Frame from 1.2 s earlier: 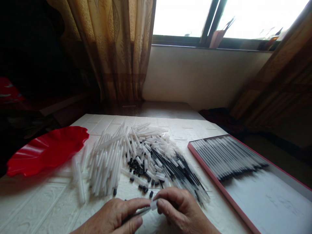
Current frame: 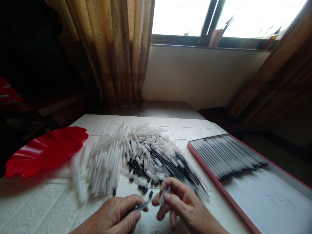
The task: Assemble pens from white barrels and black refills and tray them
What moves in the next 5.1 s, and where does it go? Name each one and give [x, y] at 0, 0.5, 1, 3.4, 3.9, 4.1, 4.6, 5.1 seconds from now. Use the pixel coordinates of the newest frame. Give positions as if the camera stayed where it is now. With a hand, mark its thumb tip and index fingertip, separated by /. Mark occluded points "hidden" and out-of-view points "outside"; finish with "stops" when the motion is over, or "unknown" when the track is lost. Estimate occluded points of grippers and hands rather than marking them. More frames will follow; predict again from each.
white pen with black refill: [136, 209] [135, 209] [136, 210] [139, 209] [141, 209] [141, 211] [141, 206] [142, 205]
translucent pen cap: [164, 196] [159, 201] [157, 204] [154, 202] [160, 206] [160, 207] [159, 202] [158, 202]
left hand: [141, 215]/[150, 214] [142, 214]/[155, 208] [142, 217]/[152, 216] unknown
right hand: [159, 190]/[160, 195] [155, 210]/[161, 205] [154, 211]/[155, 209] [152, 204]/[151, 207] [163, 212]/[158, 216] [164, 213]/[162, 221] [161, 206]/[165, 221] [162, 204]/[165, 216]

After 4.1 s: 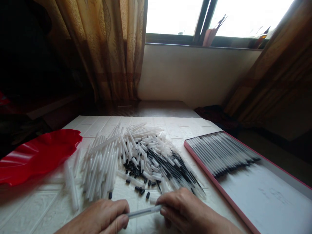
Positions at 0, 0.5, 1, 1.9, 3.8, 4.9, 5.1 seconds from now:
white pen with black refill: [138, 213] [138, 208] [139, 207] [148, 201] hidden hidden hidden
translucent pen cap: [157, 208] [156, 203] [156, 203] [166, 185] hidden hidden hidden
left hand: [126, 218]/[122, 229] [129, 214]/[123, 225] [132, 211]/[127, 223] unknown
right hand: [162, 215]/[160, 222] [158, 208]/[163, 222] [159, 205]/[162, 217] [163, 185]/[160, 188] [221, 144]/[220, 145] [205, 145]/[206, 143] [208, 144]/[206, 143]

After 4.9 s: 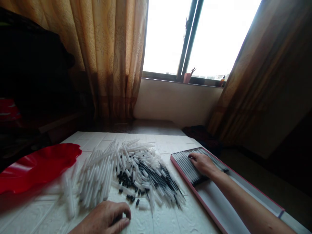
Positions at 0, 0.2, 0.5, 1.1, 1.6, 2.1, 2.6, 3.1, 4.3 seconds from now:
white pen barrel: hidden hidden hidden hidden hidden [133, 199] [117, 204] [123, 197] [125, 195]
left hand: [127, 220]/[127, 225] [127, 221]/[129, 225] [126, 224]/[127, 229] [122, 227]/outside [121, 229]/outside [127, 208]/[132, 206] [121, 190]/[122, 200] [129, 197]/[126, 204] [126, 198]/[128, 201]
right hand: [188, 159]/[188, 157] [189, 158]/[188, 157] [185, 156]/[183, 155] [135, 162]/[138, 160] [129, 160]/[131, 157] [140, 186]/[140, 190] [152, 184]/[153, 191] [156, 173]/[156, 178] [171, 164]/[171, 169]

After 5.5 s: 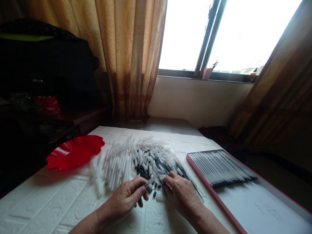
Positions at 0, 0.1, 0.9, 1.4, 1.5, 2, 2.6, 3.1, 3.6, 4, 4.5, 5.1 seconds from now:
white pen barrel: [144, 187] [144, 187] [147, 188] [148, 190] [148, 190] [149, 191] [150, 191] [150, 198] [150, 194] stops
small black pen tip: hidden hidden [162, 183] [161, 185] [160, 186] [160, 188] [161, 187] [163, 196] [163, 190] [162, 192] stops
left hand: [149, 187]/[149, 193] [149, 188]/[150, 193] [149, 192]/[150, 194] [148, 193]/[151, 195] [147, 193]/[151, 195] [146, 194]/[151, 195] [146, 195]/[151, 196] [148, 203]/[152, 202] [146, 197]/[150, 199] stops
right hand: [167, 184]/[165, 188] [168, 185]/[166, 189] [163, 183]/[160, 182] [161, 186]/[158, 187] [162, 186]/[158, 186] [162, 184]/[158, 189] [161, 188]/[159, 187] [161, 193]/[169, 210] [162, 192]/[163, 197] [162, 187]/[169, 206] [163, 193]/[167, 201] [163, 194]/[165, 199]

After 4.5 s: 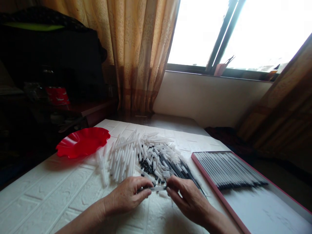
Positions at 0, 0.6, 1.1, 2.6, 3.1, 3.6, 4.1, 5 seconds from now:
white pen barrel: [154, 189] [153, 189] [156, 177] [147, 186] [148, 186] [150, 187] [150, 188] [152, 190]
small black pen tip: [166, 188] [165, 188] [176, 177] hidden hidden hidden hidden hidden
translucent pen cap: hidden hidden hidden [164, 192] [164, 180] [162, 183] [160, 185] [160, 189]
left hand: [150, 193]/[153, 193] [150, 192]/[154, 193] [149, 182]/[149, 178] [151, 187]/[152, 191] [151, 188]/[153, 191] [153, 189]/[153, 194] [153, 190]/[155, 194] [150, 193]/[150, 199]
right hand: [168, 188]/[171, 196] [167, 189]/[169, 194] [174, 176]/[176, 186] [167, 196]/[166, 197] [165, 182]/[160, 176] [160, 182]/[163, 181] [158, 187]/[161, 185] [160, 191]/[158, 198]

